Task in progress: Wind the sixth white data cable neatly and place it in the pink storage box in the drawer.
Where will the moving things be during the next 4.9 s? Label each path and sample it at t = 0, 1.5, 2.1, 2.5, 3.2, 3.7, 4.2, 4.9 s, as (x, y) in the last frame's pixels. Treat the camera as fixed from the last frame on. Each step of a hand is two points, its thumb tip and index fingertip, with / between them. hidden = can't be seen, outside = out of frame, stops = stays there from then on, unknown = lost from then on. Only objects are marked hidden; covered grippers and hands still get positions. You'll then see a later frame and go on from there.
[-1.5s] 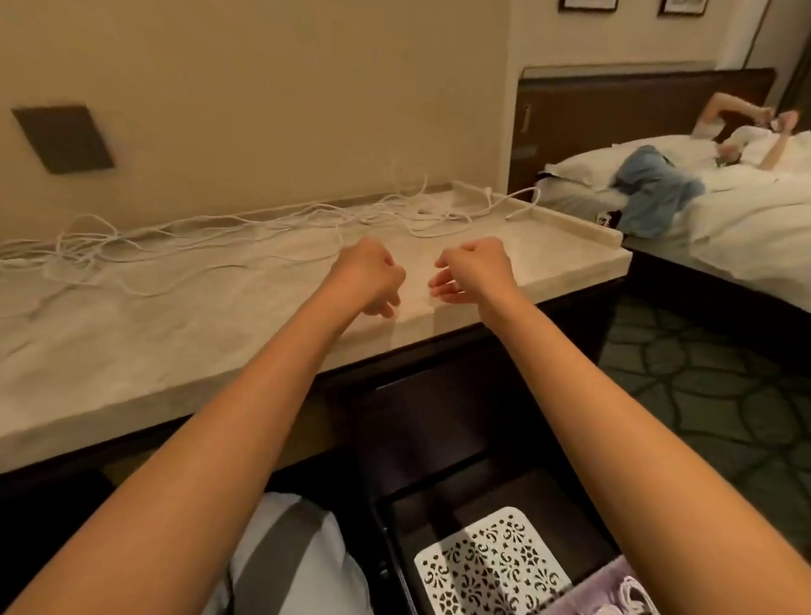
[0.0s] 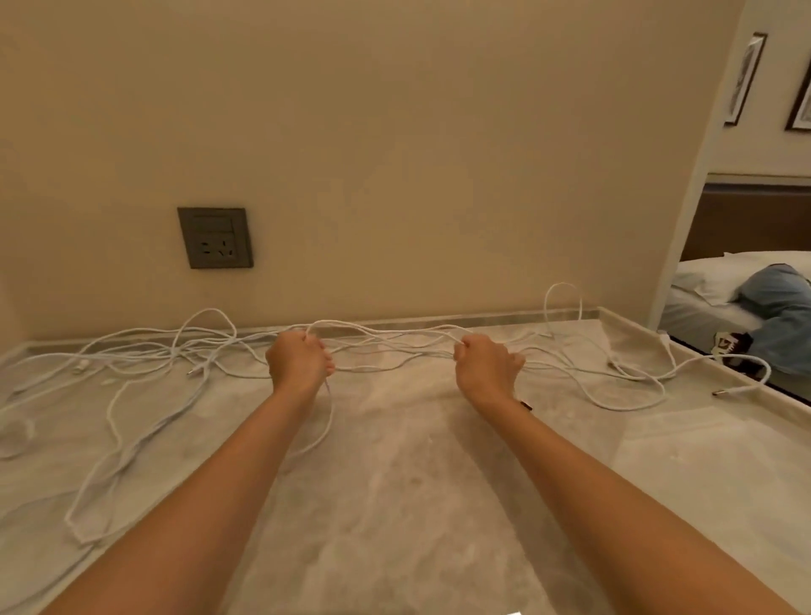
white USB data cable: (380, 368) (352, 419) (318, 407) (374, 389) (312, 400) (362, 399) (344, 416) (362, 398)
left hand: (309, 340)/(328, 350) (358, 415)/(323, 440) (319, 336)/(315, 365) (369, 424)/(344, 461) (304, 332)/(294, 366) (374, 431)/(353, 465) (334, 365)/(321, 400) (361, 415)/(333, 453)
right hand: (464, 341)/(456, 355) (379, 339)/(362, 338) (306, 322)/(265, 449) (438, 327)/(385, 328) (314, 327)/(313, 429) (429, 313)/(361, 310) (357, 323)/(334, 407) (431, 322)/(378, 347)

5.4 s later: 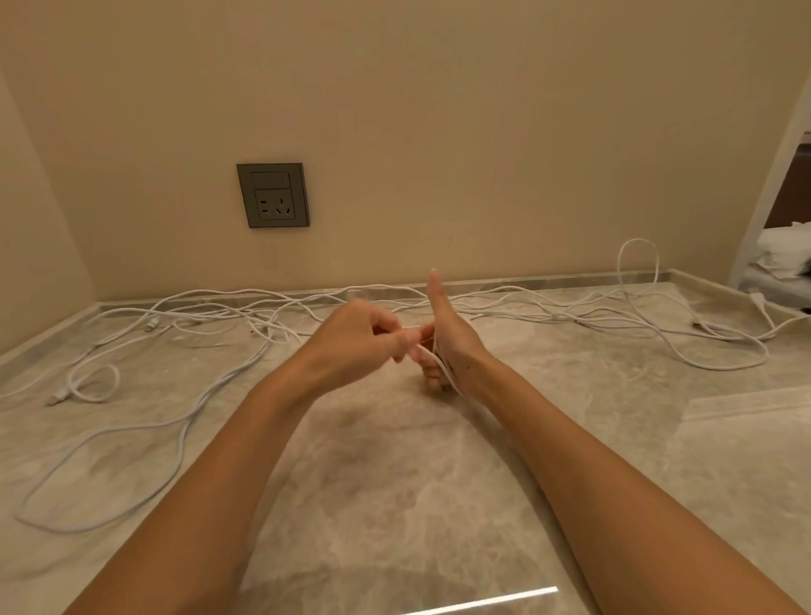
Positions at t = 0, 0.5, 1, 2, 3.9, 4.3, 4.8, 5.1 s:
white USB data cable: (438, 360) (435, 339) (488, 343) (447, 336) (392, 363) (373, 354) (396, 353) (405, 357)
left hand: (421, 329)/(406, 359) (399, 317)/(397, 349) (449, 375)/(424, 401) (401, 343)/(403, 357) unknown
right hand: (429, 269)/(416, 356) (423, 252)/(393, 364) (542, 295)/(489, 299) (456, 252)/(376, 322) (333, 289)/(369, 369) (380, 274)/(409, 341) (418, 271)/(432, 337) (412, 272)/(429, 343)

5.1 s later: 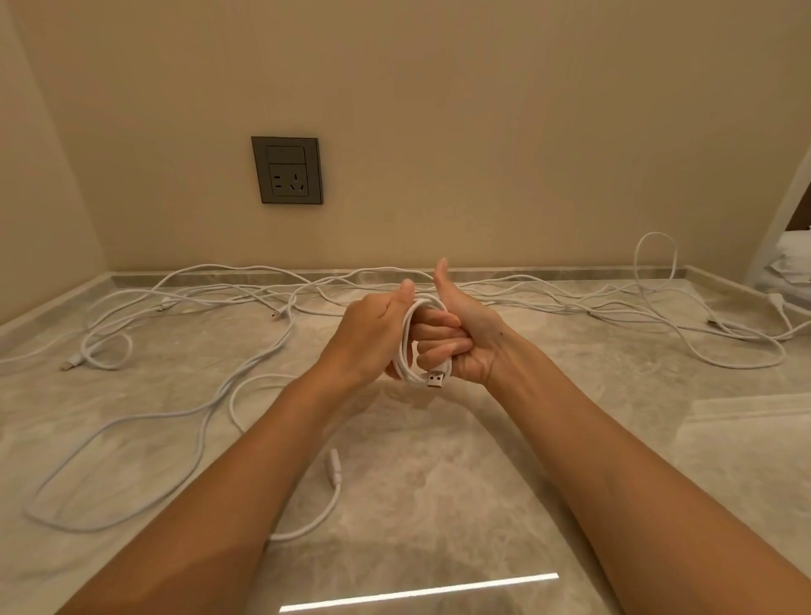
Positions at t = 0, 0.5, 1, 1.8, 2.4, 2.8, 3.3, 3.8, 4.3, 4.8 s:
white USB data cable: (418, 337) (398, 309) (394, 308) (435, 309) (378, 351) (381, 305) (430, 309) (367, 338) (436, 290) (398, 329)
left hand: (409, 272)/(418, 331) (373, 261)/(381, 289) (362, 258)/(377, 293) (429, 332)/(425, 347) (407, 293)/(390, 305) (377, 304)/(371, 319) (417, 328)/(392, 347) (387, 270)/(372, 280) (412, 312)/(393, 330) (423, 294)/(407, 296)
right hand: (429, 253)/(445, 324) (407, 261)/(388, 291) (408, 276)/(415, 298) (456, 293)/(450, 307) (376, 327)/(381, 352) (393, 295)/(376, 309) (446, 305)/(433, 317) (372, 323)/(369, 345) (437, 287)/(433, 289) (404, 311)/(393, 325)

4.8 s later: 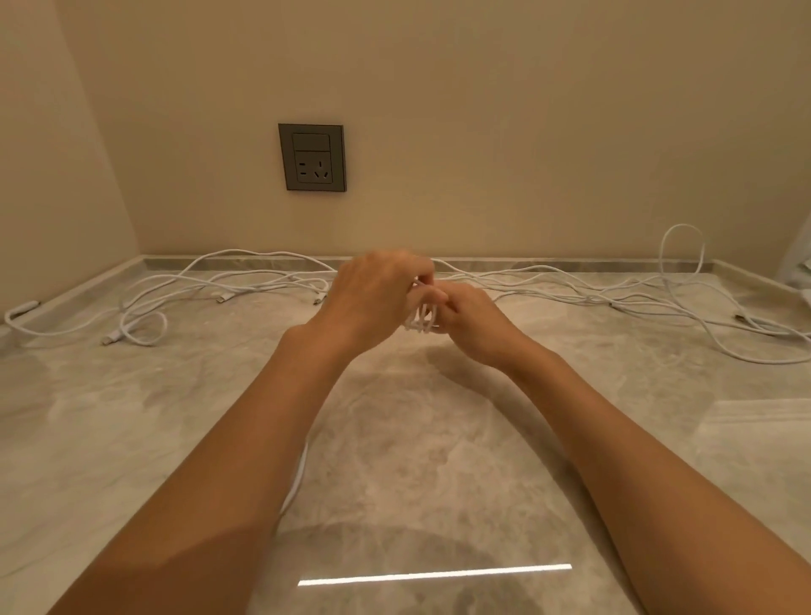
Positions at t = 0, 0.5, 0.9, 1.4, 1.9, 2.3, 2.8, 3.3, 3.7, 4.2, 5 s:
white USB data cable: (421, 314) (397, 324) (404, 317) (410, 317) (423, 288) (443, 296) (430, 315) (421, 329) (419, 328) (430, 321) (428, 296)
left hand: (447, 279)/(430, 282) (417, 284)/(391, 295) (398, 256)/(386, 286) (398, 271)/(384, 309) (364, 291)/(379, 306) (426, 310)/(414, 324) (429, 288)/(424, 269) (400, 301)/(409, 306) (409, 326)/(401, 334) (418, 323)/(419, 338) (408, 328)/(415, 307)
right hand: (426, 297)/(415, 310) (377, 327)/(389, 336) (401, 328)/(405, 314) (420, 323)/(402, 321) (421, 281)/(416, 291) (445, 286)/(437, 302) (427, 299)/(412, 309) (419, 315)/(409, 319) (420, 320)/(411, 323) (422, 306)/(427, 318) (441, 294)/(429, 296)

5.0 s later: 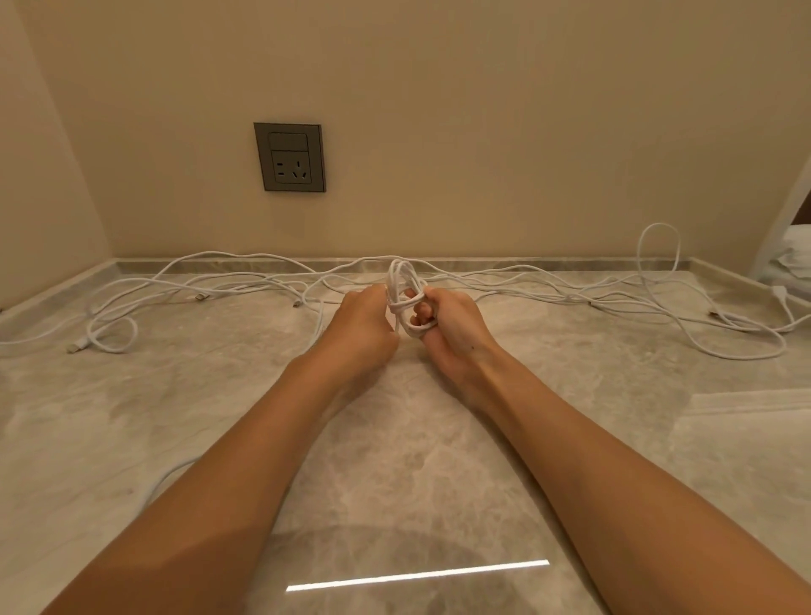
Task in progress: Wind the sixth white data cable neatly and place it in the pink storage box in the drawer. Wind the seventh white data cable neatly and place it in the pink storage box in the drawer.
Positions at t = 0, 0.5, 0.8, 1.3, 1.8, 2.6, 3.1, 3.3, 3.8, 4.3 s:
white USB data cable: (407, 298) (399, 300) (395, 305) (389, 310) (398, 324) (744, 467) outside outside outside outside
left hand: (387, 330)/(395, 309) (387, 286)/(388, 284) (385, 299)/(392, 296) (370, 288)/(375, 291) (375, 296)/(393, 305) (697, 433)/(717, 425) outside outside outside outside
right hand: (420, 296)/(407, 297) (414, 299)/(407, 301) (404, 289)/(382, 290) (399, 292)/(377, 306) (399, 305)/(383, 308) (762, 442)/(726, 429) outside outside outside outside

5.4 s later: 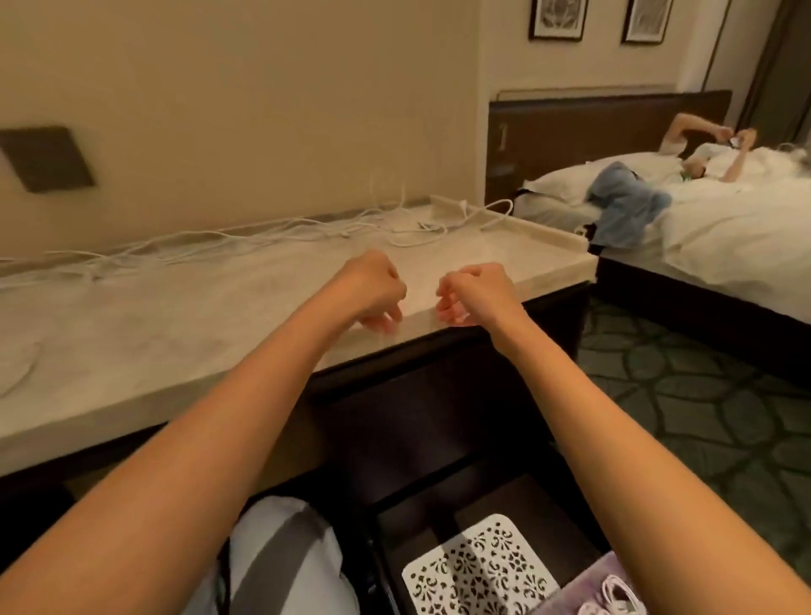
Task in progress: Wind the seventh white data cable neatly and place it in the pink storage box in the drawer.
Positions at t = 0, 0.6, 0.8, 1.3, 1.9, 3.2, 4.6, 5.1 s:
white USB data cable: hidden (231, 233) (231, 233) (293, 218) (165, 224) (174, 241) (171, 239) (153, 231)
left hand: (396, 290)/(403, 296) (291, 241)/(300, 250) (307, 238)/(316, 238) (291, 234)/(283, 248) (170, 232)/(170, 213) (193, 253)/(167, 263) (207, 254)/(180, 273) (156, 214)/(146, 229)
right hand: (443, 286)/(435, 295) (350, 240)/(350, 234) (370, 234)/(374, 218) (322, 236)/(321, 242) (188, 225)/(199, 252) (213, 207)/(199, 216) (217, 179)/(204, 210) (168, 191)/(176, 260)

